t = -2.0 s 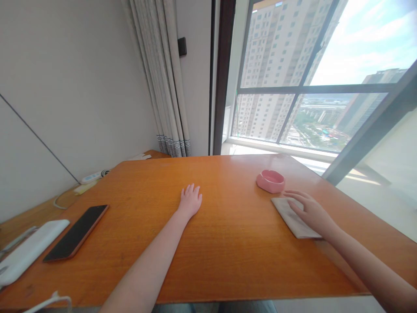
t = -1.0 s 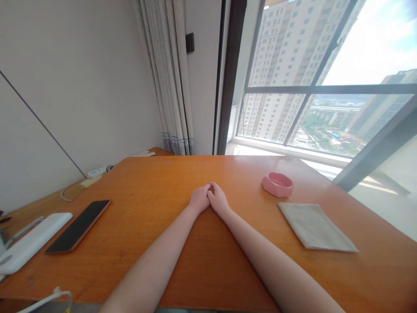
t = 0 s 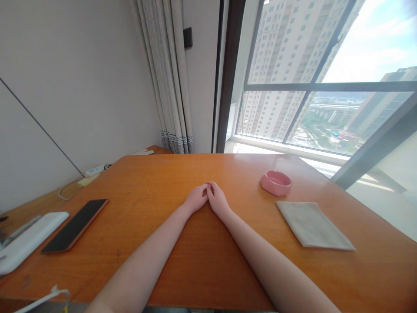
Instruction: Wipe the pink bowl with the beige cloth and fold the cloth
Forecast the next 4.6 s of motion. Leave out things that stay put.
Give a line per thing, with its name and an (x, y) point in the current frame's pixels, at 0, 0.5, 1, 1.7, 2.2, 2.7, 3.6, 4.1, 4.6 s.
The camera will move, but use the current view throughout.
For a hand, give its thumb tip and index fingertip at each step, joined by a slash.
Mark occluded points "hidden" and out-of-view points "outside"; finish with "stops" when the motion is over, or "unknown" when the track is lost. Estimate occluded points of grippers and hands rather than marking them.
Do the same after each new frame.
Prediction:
pink bowl: (276, 183) (275, 179) (244, 175) (175, 172) (140, 179) stops
beige cloth: (313, 225) (313, 225) (313, 225) (313, 225) (313, 225) (289, 218) (156, 202) (136, 211) (123, 215)
left hand: (209, 192)/(212, 191) (209, 193)/(212, 194) (214, 193)/(214, 178) (181, 183)/(176, 182) (150, 183)/(144, 182) (172, 177)/(170, 170) (176, 197)/(170, 192) (160, 204)/(158, 194) unknown
right hand: (209, 187)/(205, 182) (264, 182)/(269, 181) (240, 184)/(243, 187) (236, 185)/(234, 180) (248, 182)/(244, 181) (265, 184)/(268, 192) (229, 192)/(223, 188) stops

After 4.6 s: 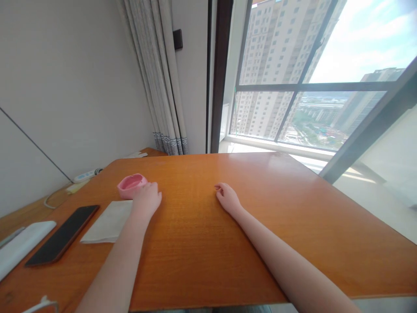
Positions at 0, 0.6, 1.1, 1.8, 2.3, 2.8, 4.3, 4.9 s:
pink bowl: (132, 185) (132, 185) (131, 184) (188, 180) (204, 186) (205, 190) (205, 186) (200, 181)
beige cloth: (112, 222) (112, 222) (112, 222) (112, 222) (112, 222) (117, 221) (200, 190) (201, 191)
right hand: (221, 193)/(215, 189) (210, 186)/(207, 186) (210, 188)/(206, 187) (215, 176)/(212, 172) (211, 188)/(209, 184) (213, 187)/(209, 184) (203, 200)/(200, 196) (202, 193)/(198, 194)

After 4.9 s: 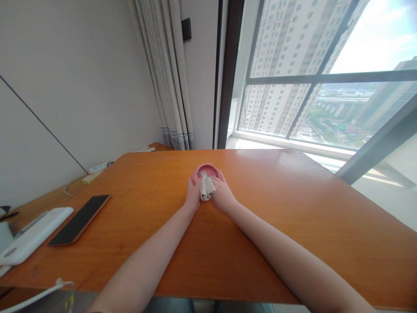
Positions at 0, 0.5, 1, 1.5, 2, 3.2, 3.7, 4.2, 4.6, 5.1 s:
pink bowl: (207, 176) (205, 174) (205, 175) (203, 172) (206, 174) (208, 174) (206, 176) (204, 179) (194, 176) (213, 192)
beige cloth: (207, 186) (210, 190) (207, 195) (207, 189) (211, 192) (212, 193) (210, 195) (228, 167) (203, 182) (220, 178)
left hand: (202, 177)/(199, 173) (206, 178)/(196, 171) (203, 177)/(200, 167) (198, 177)/(196, 172) (204, 180)/(196, 174) (209, 181)/(200, 173) (208, 180)/(198, 172) (197, 173)/(198, 175) (186, 170)/(201, 169) (208, 177)/(213, 175)
right hand: (208, 188)/(204, 189) (206, 187)/(203, 186) (207, 188)/(204, 189) (206, 187)/(204, 187) (205, 188)/(200, 183) (206, 187)/(203, 180) (207, 189)/(202, 184) (227, 174)/(226, 159) (207, 193)/(198, 185) (218, 179)/(218, 172)

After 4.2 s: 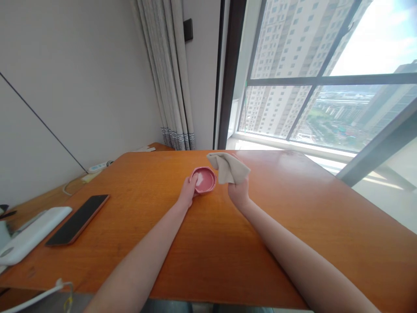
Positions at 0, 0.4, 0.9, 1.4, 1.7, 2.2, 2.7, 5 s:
pink bowl: (204, 180) (195, 177) (213, 193) (209, 183) (205, 179) (209, 189) (207, 177) (205, 178)
beige cloth: (229, 168) (203, 183) (220, 179) (219, 178) (212, 175) (215, 181) (215, 176) (223, 170)
left hand: (198, 174)/(199, 175) (187, 171)/(202, 169) (208, 178)/(213, 176) (200, 172)/(211, 171) (202, 175)/(203, 170) (202, 174)/(211, 174) (201, 173)/(206, 167) (200, 175)/(204, 170)
right hand: (228, 175)/(227, 160) (207, 194)/(198, 185) (218, 180)/(219, 173) (215, 182)/(216, 180) (213, 184)/(210, 175) (221, 184)/(215, 184) (214, 184)/(210, 176) (223, 177)/(222, 165)

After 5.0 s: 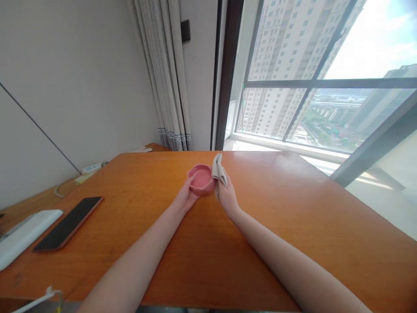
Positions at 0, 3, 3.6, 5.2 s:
pink bowl: (201, 179) (204, 185) (206, 189) (209, 184)
left hand: (196, 176)/(200, 171) (197, 173)/(203, 174) (201, 176)/(205, 176) (203, 181)/(207, 176)

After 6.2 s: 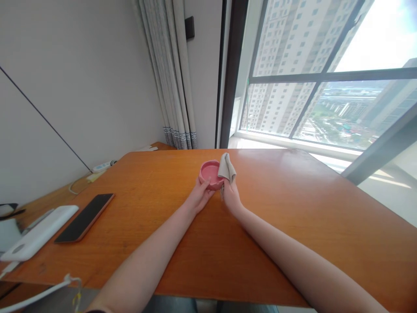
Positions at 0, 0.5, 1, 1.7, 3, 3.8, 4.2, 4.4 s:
pink bowl: (211, 175) (206, 177) (215, 182) (213, 186) (215, 182) (279, 175) (279, 176) (275, 175)
beige cloth: (224, 173) (221, 175) (229, 182) (227, 183) (216, 202) (216, 192) stops
left hand: (211, 177)/(208, 171) (200, 172)/(203, 170) (210, 178)/(210, 173) (204, 173)/(208, 176) (201, 172)/(209, 171) (208, 188)/(209, 187) (222, 207)/(222, 197) (219, 194)/(216, 193)

